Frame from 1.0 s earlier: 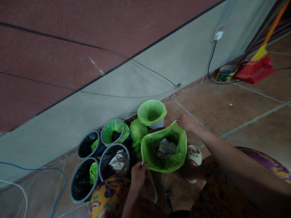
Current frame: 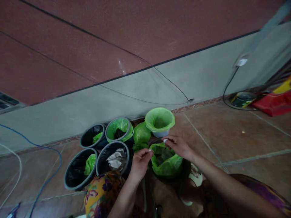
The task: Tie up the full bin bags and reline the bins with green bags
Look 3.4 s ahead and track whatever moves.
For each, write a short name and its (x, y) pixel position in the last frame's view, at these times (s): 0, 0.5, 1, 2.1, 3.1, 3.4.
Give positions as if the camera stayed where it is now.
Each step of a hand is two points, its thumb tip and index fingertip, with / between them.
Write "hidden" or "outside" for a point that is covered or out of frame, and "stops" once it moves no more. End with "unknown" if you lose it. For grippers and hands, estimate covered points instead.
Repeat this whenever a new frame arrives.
left hand: (153, 152)/(154, 155) (155, 144)/(156, 140) (165, 155)/(167, 158) (163, 146)/(163, 152) (165, 148)/(166, 154) (164, 152)/(164, 151)
right hand: (165, 141)/(162, 143) (156, 145)/(159, 151) (162, 134)/(165, 139) (156, 137)/(159, 141) (167, 148)/(168, 152) (168, 155)/(172, 160)

